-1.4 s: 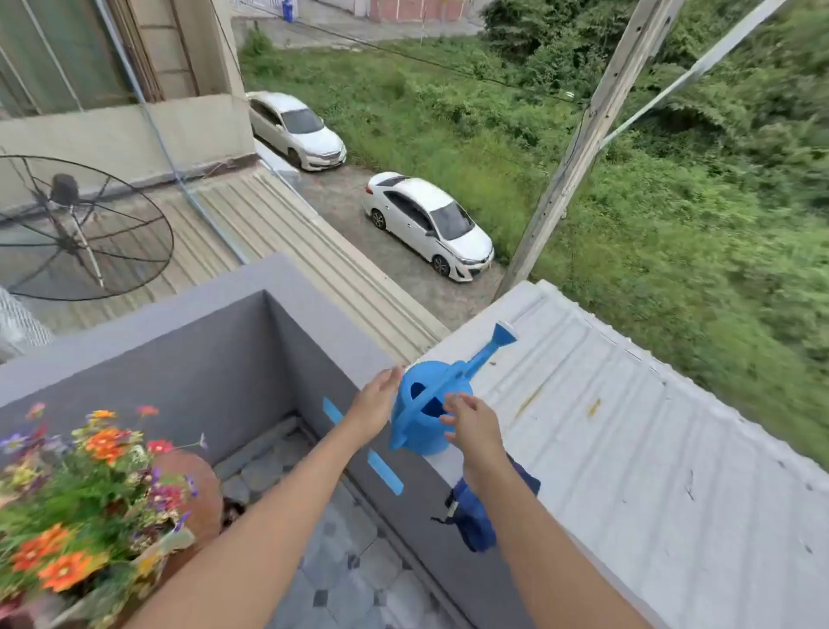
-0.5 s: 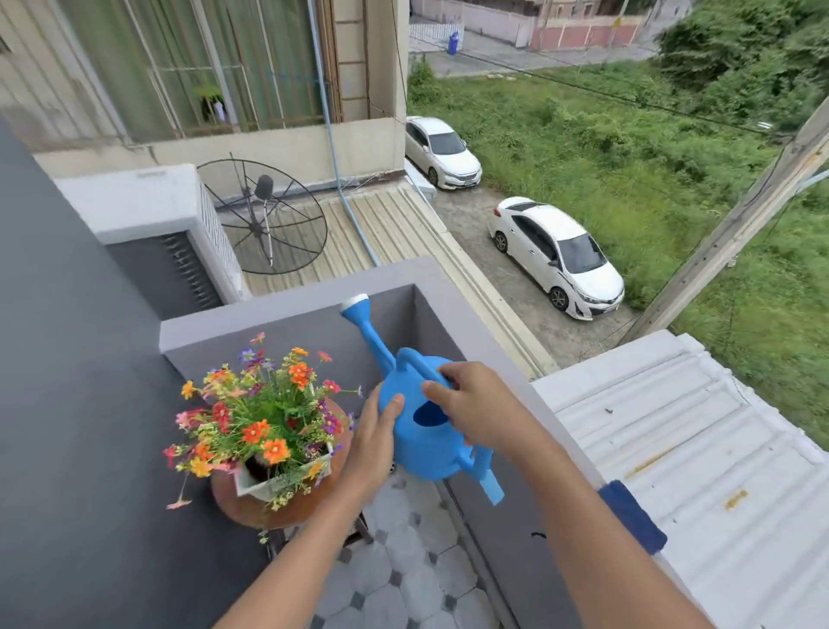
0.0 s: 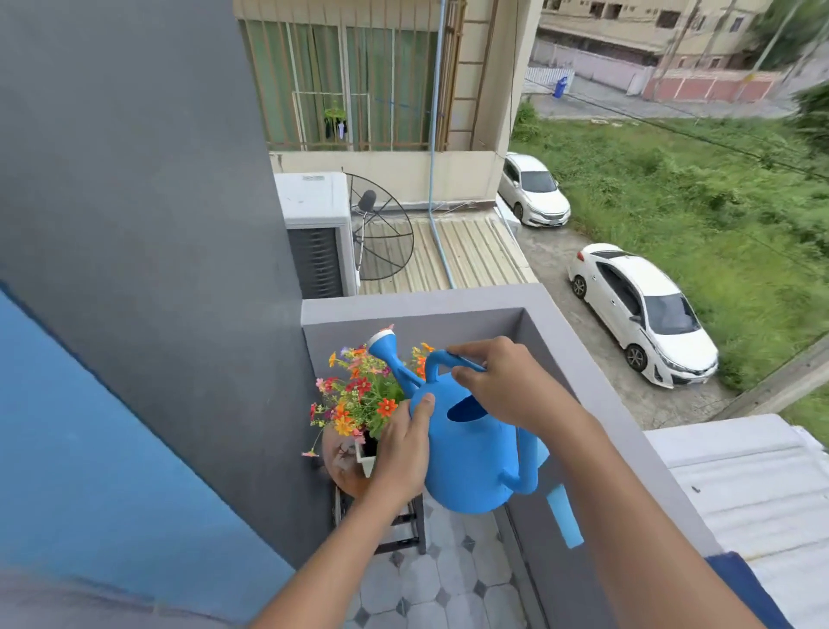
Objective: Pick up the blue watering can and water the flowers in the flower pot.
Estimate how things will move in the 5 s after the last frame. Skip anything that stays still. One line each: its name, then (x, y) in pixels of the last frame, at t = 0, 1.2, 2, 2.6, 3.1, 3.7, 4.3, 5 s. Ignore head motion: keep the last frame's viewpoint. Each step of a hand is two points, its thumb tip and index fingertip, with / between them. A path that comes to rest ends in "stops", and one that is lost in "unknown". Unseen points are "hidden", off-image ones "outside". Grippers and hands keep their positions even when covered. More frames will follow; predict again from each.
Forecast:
blue watering can: (466, 441) (444, 446) (507, 470) (425, 465) (476, 492) (564, 530) (498, 496) (483, 468)
left hand: (430, 393)/(441, 409) (400, 391)/(420, 417) (468, 406)/(478, 438) (374, 414)/(388, 425) (433, 431)/(443, 457) (520, 450)/(525, 480) (455, 430)/(468, 453) (452, 408)/(456, 433)
right hand: (459, 363)/(440, 348) (425, 359)/(434, 375) (493, 377)/(493, 387) (408, 376)/(416, 394) (452, 394)/(450, 406) (548, 423)/(541, 438) (479, 398)/(473, 411) (482, 386)/(486, 404)

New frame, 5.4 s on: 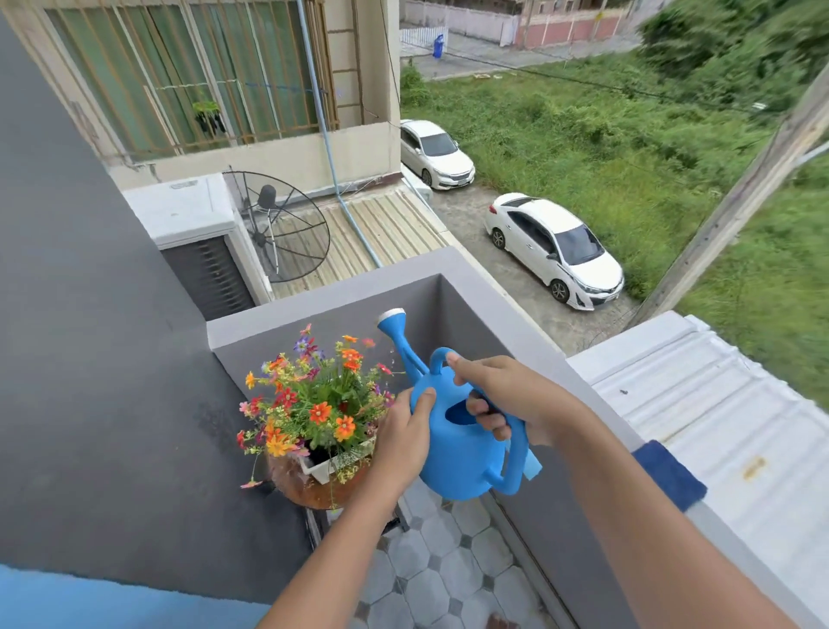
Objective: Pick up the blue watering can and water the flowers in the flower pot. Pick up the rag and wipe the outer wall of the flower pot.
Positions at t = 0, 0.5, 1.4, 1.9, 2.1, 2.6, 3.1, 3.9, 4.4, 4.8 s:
blue watering can: (459, 437) (544, 388) (577, 364) stops
white pot of colorful flowers: (324, 421) (324, 421) (324, 421) (324, 421) (324, 421) (324, 421) (324, 421) (332, 426) (350, 429) (358, 412)
dark blue rag: (670, 475) (670, 475) (670, 475) (670, 475) (662, 473) (644, 472) (504, 443) (405, 433) (420, 432) (436, 430)
left hand: (430, 389)/(439, 403) (541, 343)/(544, 350) (575, 338)/(575, 345) (671, 371)/(668, 373) (652, 466)/(638, 458) (634, 468)/(629, 448) (445, 432)/(446, 433) (306, 450)/(317, 475) (338, 483)/(331, 470) (349, 440)/(359, 446)
right hand: (446, 357)/(453, 389) (577, 339)/(566, 358) (605, 334)/(593, 349) (674, 419)/(667, 414) (684, 480)/(670, 465) (632, 481)/(630, 454) (500, 443)/(518, 445) (408, 432)/(419, 438) (423, 431)/(433, 439) (441, 429)/(441, 423)

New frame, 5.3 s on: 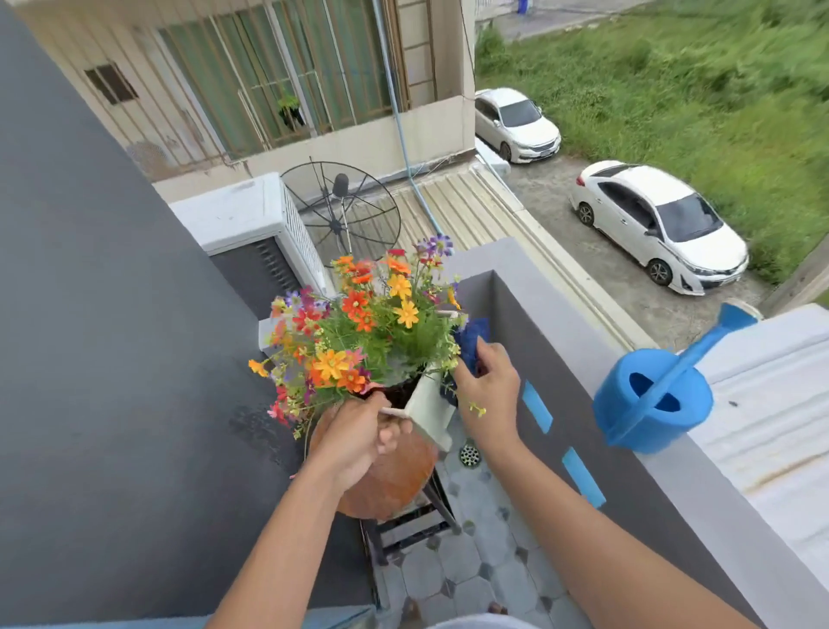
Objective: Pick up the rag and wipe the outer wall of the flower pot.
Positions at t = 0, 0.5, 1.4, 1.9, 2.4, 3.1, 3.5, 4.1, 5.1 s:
white pot of colorful flowers: (376, 348) (342, 280) (343, 271) (354, 275) (364, 279) (360, 275) (351, 269) (359, 270) (390, 295)
dark blue rag: (470, 348) (462, 296) (430, 313) (474, 290) (455, 266) (461, 268) (457, 345) (481, 274) (519, 308)
left hand: (385, 403)/(391, 413) (357, 332)/(366, 342) (362, 321)/(379, 332) (369, 325)/(382, 338) (373, 330)/(385, 346) (371, 325)/(384, 337) (367, 317)/(380, 330) (368, 317)/(387, 335) (338, 322)/(343, 346)
right hand: (452, 359)/(460, 368) (444, 298)/(453, 315) (421, 305)/(432, 329) (463, 291)/(467, 306) (446, 265)/(470, 294) (447, 271)/(466, 295) (440, 340)/(453, 360) (457, 265)/(469, 297) (472, 284)/(494, 280)

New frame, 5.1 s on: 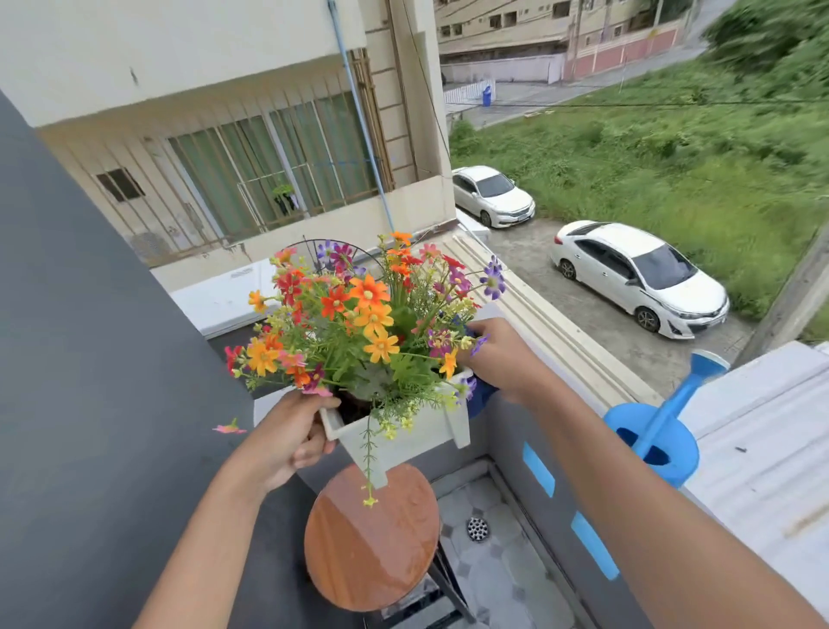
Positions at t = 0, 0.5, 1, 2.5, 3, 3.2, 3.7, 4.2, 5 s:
white pot of colorful flowers: (382, 370) (390, 343) (366, 339) (342, 338) (351, 338) (345, 338) (323, 328) (335, 341) (336, 338)
dark blue rag: (478, 389) (466, 380) (440, 369) (411, 389) (455, 357) (442, 344) (405, 405) (413, 334) (414, 350)
left hand: (331, 404)/(336, 426) (415, 413)/(412, 424) (385, 373)/(401, 417) (364, 385)/(372, 414) (375, 395)/(376, 423) (367, 396)/(372, 426) (355, 384)/(361, 406) (367, 399)/(368, 424) (362, 390)/(365, 417)
right hand: (452, 359)/(471, 355) (447, 344)/(468, 355) (429, 360)/(451, 371) (404, 382)/(410, 399) (456, 349)/(465, 374) (441, 325)/(448, 351) (401, 400)/(405, 415) (414, 308)/(420, 337) (419, 330)/(425, 361)

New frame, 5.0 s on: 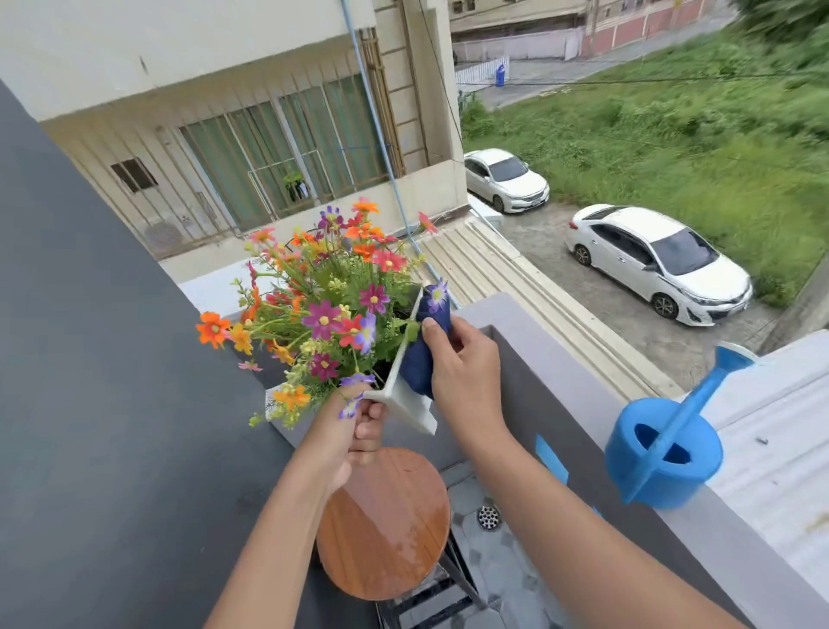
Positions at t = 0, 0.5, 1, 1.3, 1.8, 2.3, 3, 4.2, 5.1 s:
white pot of colorful flowers: (343, 331) (368, 332) (383, 342) (386, 327) (376, 332) (366, 319) (373, 317) (350, 321) (341, 327)
dark blue rag: (424, 344) (470, 329) (483, 368) (465, 388) (435, 410) (428, 376) (437, 377) (429, 385) (411, 379)
left hand: (371, 384)/(374, 413) (353, 390)/(341, 412) (341, 399)/(327, 416) (320, 364)/(324, 396) (406, 365)/(414, 392) (388, 369)/(403, 385) (383, 365)/(413, 412) (338, 357)/(356, 387) (350, 374)/(361, 399)
right hand: (429, 323)/(436, 355) (450, 290)/(453, 307) (443, 328)/(468, 329) (444, 333)/(475, 343) (433, 359)/(450, 382) (430, 361)/(452, 381) (429, 362)/(459, 381) (429, 374)/(438, 393) (407, 364)/(417, 387)

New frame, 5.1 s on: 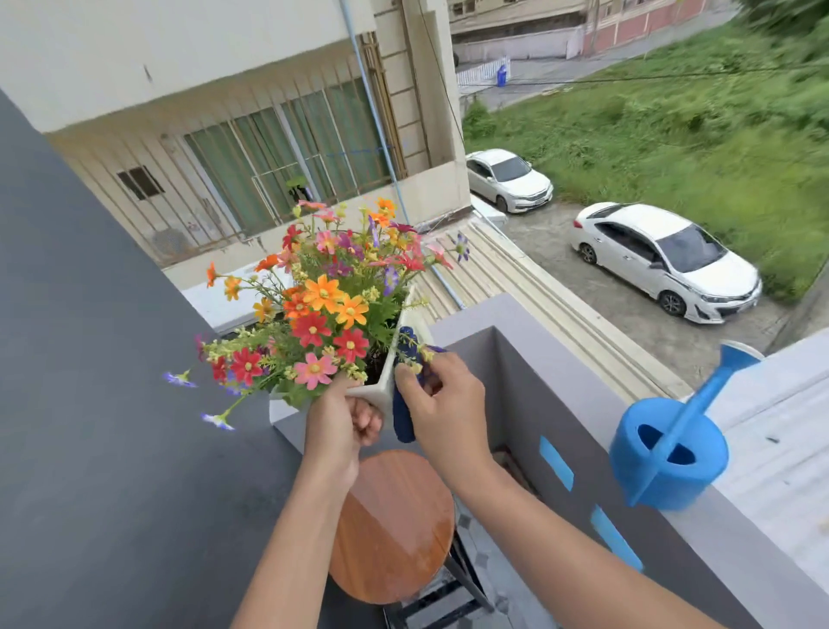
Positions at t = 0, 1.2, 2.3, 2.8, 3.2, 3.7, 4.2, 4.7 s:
white pot of colorful flowers: (337, 331) (358, 325) (396, 325) (374, 320) (362, 323) (348, 318) (363, 318) (360, 319)
dark blue rag: (407, 383) (439, 353) (475, 378) (445, 383) (433, 368) (416, 347) (462, 356) (434, 350)
left hand: (347, 378)/(357, 403) (354, 382)/(365, 399) (334, 371)/(342, 429) (381, 359)/(414, 399) (389, 343)/(414, 398) (386, 360)/(399, 387) (390, 376)/(389, 393) (395, 379)/(393, 397)
right hand: (403, 367)/(412, 390) (447, 308)/(447, 342) (448, 321)/(469, 339) (434, 332)/(456, 346) (425, 325)/(443, 353) (413, 336)/(420, 353) (466, 329)/(467, 348) (447, 308)/(438, 325)

